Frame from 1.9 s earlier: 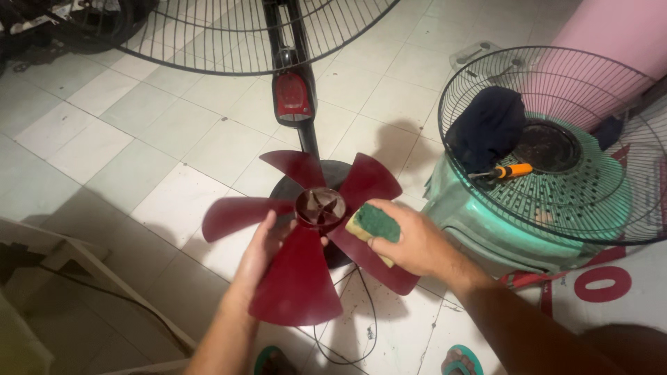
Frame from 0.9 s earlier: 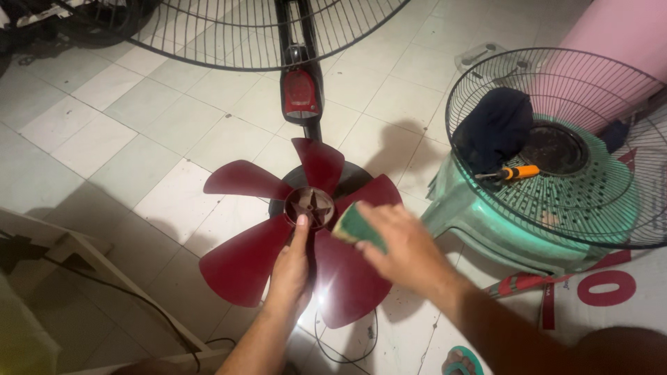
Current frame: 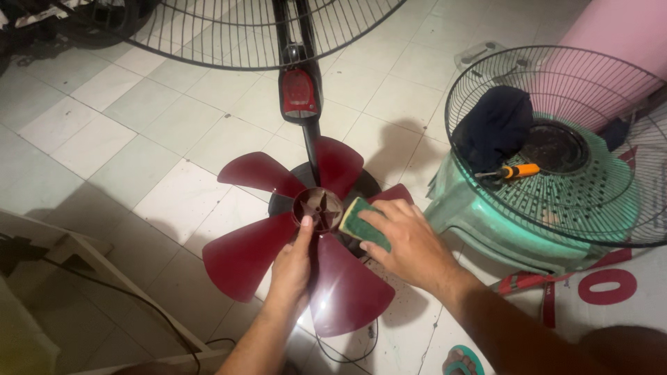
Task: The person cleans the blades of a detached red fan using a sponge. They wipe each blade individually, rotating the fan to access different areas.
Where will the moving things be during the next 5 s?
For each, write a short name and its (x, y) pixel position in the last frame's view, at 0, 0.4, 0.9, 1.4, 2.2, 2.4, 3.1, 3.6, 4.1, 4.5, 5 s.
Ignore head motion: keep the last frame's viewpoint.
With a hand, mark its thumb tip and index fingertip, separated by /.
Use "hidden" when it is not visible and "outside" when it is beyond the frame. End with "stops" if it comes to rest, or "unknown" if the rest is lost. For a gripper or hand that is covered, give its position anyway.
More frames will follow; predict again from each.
red five-blade fan propeller: (317, 210) (319, 212) (315, 210) (314, 208) (305, 207) (303, 205) (277, 197) (312, 203) (324, 215) (328, 199) (311, 202)
green and yellow sponge: (364, 223) (362, 230) (370, 218) (356, 226) (389, 203) (371, 213) (327, 283) (380, 206) (384, 215) (383, 208) (343, 238)
left hand: (304, 220)/(327, 226) (306, 221)/(329, 230) (303, 221)/(323, 229) (304, 218)/(325, 229) (291, 217)/(314, 227) (291, 215)/(312, 223) (271, 207)/(294, 206) (297, 214)/(320, 219) (307, 219)/(324, 234) (300, 225)/(322, 212) (307, 216)/(326, 225)
right hand: (366, 244)/(366, 210) (371, 252)/(358, 225) (373, 239)/(370, 213) (368, 252)/(357, 223) (390, 222)/(393, 194) (376, 233)/(374, 204) (338, 307)/(318, 274) (381, 227)/(376, 201) (385, 234)/(383, 206) (378, 220)/(383, 195) (346, 260)/(342, 227)

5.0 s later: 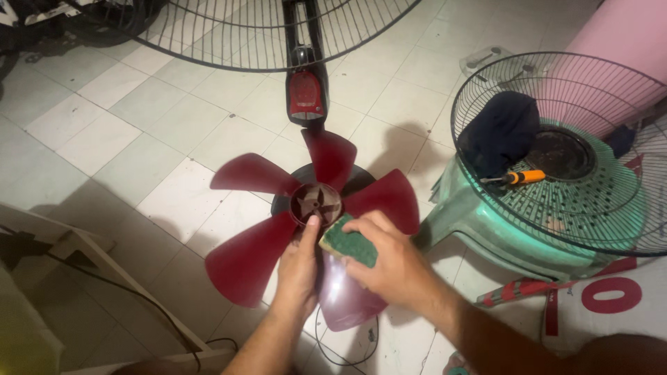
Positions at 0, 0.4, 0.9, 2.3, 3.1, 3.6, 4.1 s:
red five-blade fan propeller: (316, 205) (320, 209) (326, 208) (297, 199) (324, 206) (319, 203) (323, 210)
green and yellow sponge: (348, 242) (364, 224) (369, 230) (404, 205) (393, 219) (362, 239) (364, 225)
left hand: (311, 219)/(330, 228) (315, 222)/(331, 225) (320, 225)/(333, 231) (291, 214)/(303, 224) (289, 219)/(316, 218) (317, 218)/(332, 217) (312, 221)/(324, 221)
right hand: (350, 264)/(347, 231) (371, 246)/(363, 217) (373, 255)/(365, 225) (402, 223)/(410, 194) (388, 230)/(391, 202) (355, 254)/(364, 223) (370, 246)/(359, 219)

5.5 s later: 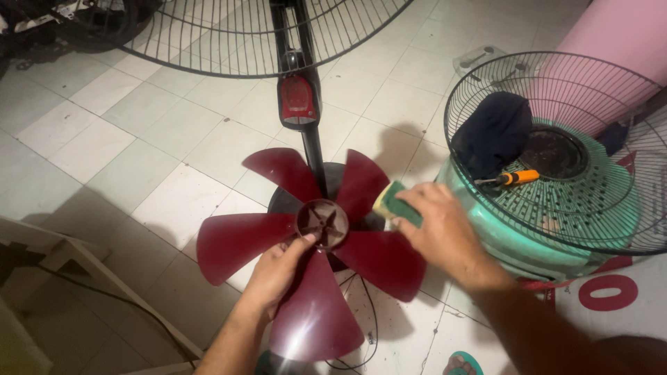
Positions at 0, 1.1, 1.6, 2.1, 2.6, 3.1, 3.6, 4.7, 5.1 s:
red five-blade fan propeller: (322, 224) (337, 236) (317, 229) (335, 232) (342, 231) (340, 233) (342, 227) stops
green and yellow sponge: (396, 204) (377, 212) (384, 215) (366, 230) (368, 222) (377, 233) (372, 228) (384, 220) (370, 226)
left hand: (309, 236)/(314, 254) (323, 247)/(332, 251) (325, 249)/(318, 242) (345, 256)/(339, 251) (354, 255)/(349, 255) (350, 255)/(343, 249) (344, 249)/(334, 216) (352, 254)/(347, 242) (350, 249)/(345, 234)
right hand: (396, 220)/(399, 194) (384, 236)/(380, 209) (385, 229)/(388, 208) (367, 250)/(367, 218) (371, 245)/(364, 225) (379, 245)/(381, 230) (365, 236)/(364, 213) (377, 232)/(379, 217) (378, 250)/(369, 227)

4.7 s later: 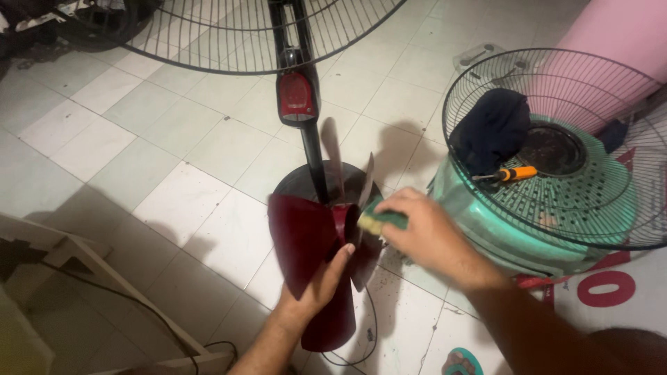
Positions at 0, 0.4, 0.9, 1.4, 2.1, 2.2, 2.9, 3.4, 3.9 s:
red five-blade fan propeller: (343, 224) (338, 223) (334, 218) (350, 217) (342, 228) (341, 226) (321, 231) stops
green and yellow sponge: (380, 217) (366, 223) (372, 225) (381, 221) (375, 225) (376, 223) (384, 231) (361, 204) (366, 212)
left hand: (349, 250)/(343, 239) (346, 246)/(342, 231) (342, 247)/(339, 237) (353, 256)/(345, 214) (358, 266)/(326, 195) (355, 263)/(322, 199) (331, 261)/(307, 197) (342, 259)/(315, 195) (341, 262)/(309, 196)
right hand: (373, 228)/(375, 214) (374, 246)/(366, 223) (375, 218)/(372, 201) (367, 228)/(358, 232) (367, 240)/(352, 238) (371, 239)/(355, 238) (378, 236)/(374, 231) (370, 230)/(363, 204) (377, 232)/(367, 208)

